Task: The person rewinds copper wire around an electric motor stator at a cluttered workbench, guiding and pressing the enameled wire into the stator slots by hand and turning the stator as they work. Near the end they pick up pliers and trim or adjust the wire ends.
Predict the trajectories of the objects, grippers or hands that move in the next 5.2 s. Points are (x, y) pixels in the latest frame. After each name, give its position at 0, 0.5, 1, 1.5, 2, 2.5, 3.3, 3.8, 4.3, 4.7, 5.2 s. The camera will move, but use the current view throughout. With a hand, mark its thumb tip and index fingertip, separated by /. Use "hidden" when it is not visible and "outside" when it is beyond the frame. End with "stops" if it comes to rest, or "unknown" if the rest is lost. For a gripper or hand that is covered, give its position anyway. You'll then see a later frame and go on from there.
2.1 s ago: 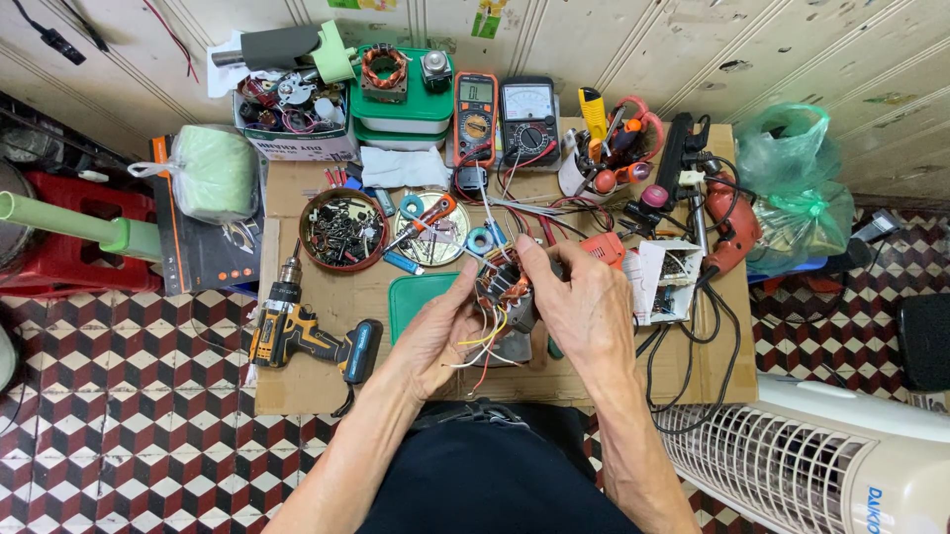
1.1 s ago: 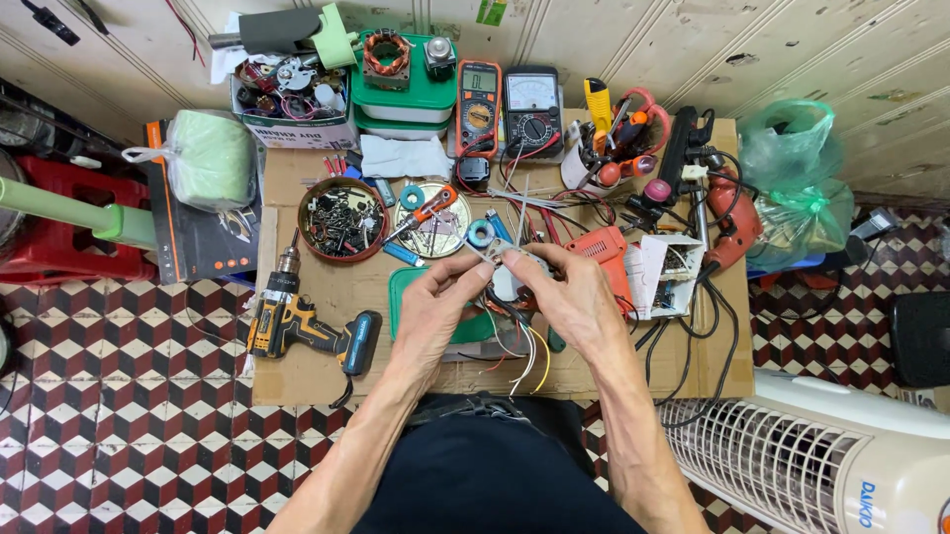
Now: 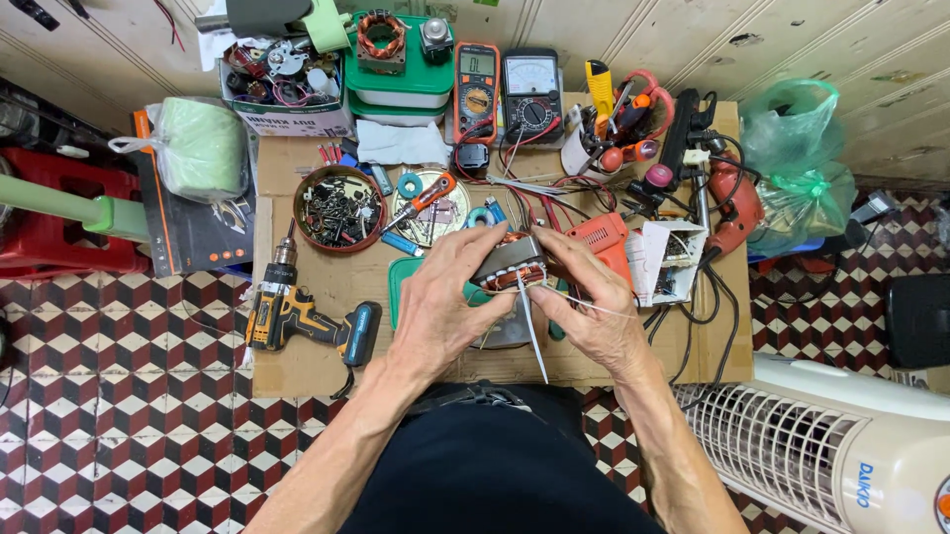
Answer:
copper-wound motor stator with lead wires and white ties: (511, 264) (515, 264) (511, 266) (514, 268) (511, 270) (507, 283) (505, 278) (505, 274) (510, 271) (506, 270) (508, 278)
left hand: (508, 298)/(500, 223) (510, 301)/(510, 227) (505, 298)/(500, 229) (509, 302)/(502, 231) (512, 299)/(500, 231) (501, 283)/(489, 257) (481, 253)/(488, 245) (490, 257)/(487, 251) (491, 248)/(492, 244) (490, 269)/(486, 246) (484, 275)/(492, 252)
right hand: (532, 294)/(542, 232) (532, 297)/(542, 235) (531, 300)/(538, 240) (529, 299)/(540, 240) (528, 295)/(538, 243) (517, 267)/(517, 249) (519, 243)/(514, 252) (517, 242)/(514, 250) (521, 238)/(516, 245) (520, 252)/(516, 238) (509, 260)/(522, 244)

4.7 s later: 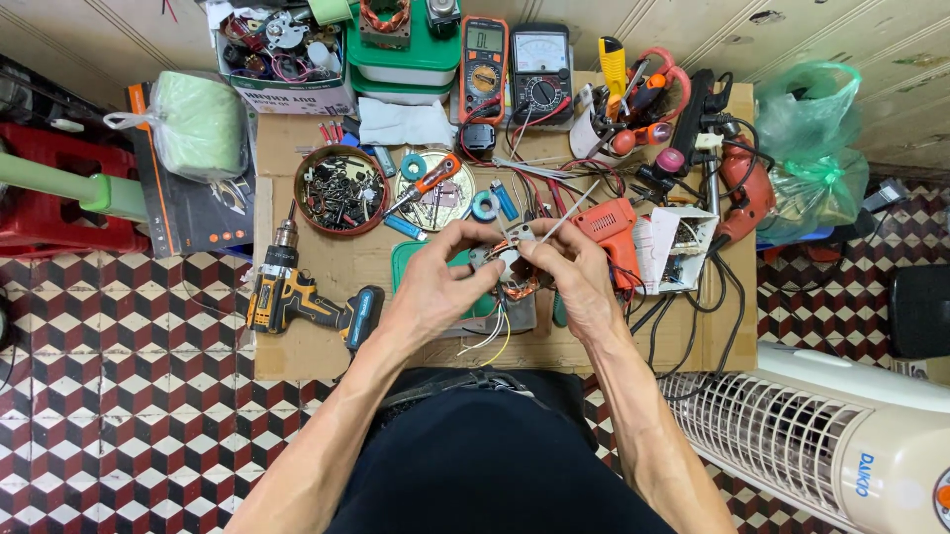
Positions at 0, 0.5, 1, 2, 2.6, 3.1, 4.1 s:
copper-wound motor stator with lead wires and white ties: (515, 264) (520, 276) (514, 281) (494, 268) (488, 270) (484, 274) (479, 280)
left hand: (499, 264)/(495, 240) (493, 271)/(502, 247) (486, 240)/(476, 256) (495, 301)/(481, 240) (490, 308)/(476, 241) (489, 309)/(476, 245) (485, 311)/(473, 250)
right hand: (530, 246)/(526, 230) (519, 254)/(532, 236) (514, 267)/(526, 243) (521, 292)/(517, 237) (517, 308)/(512, 239) (516, 309)/(513, 247) (513, 312)/(509, 255)

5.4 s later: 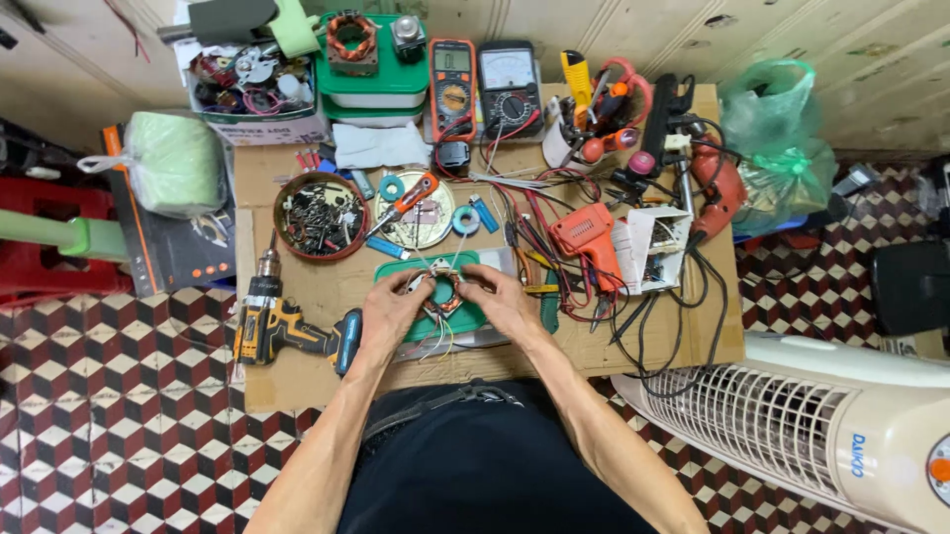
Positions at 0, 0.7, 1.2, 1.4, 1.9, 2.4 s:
orange-handled pliers: (518, 254) (518, 254) (530, 228) (528, 252) (510, 317) (467, 344)
left hand: (431, 283)/(422, 274) (405, 318)/(377, 304) (450, 346)/(438, 331) (510, 300)/(490, 281) (505, 309)/(501, 303) (457, 329)/(455, 327)
right hand: (463, 288)/(465, 268) (519, 258)/(525, 256) (538, 236)/(538, 216) (546, 275)/(538, 258) (507, 343)/(513, 354) (467, 349)/(449, 363)

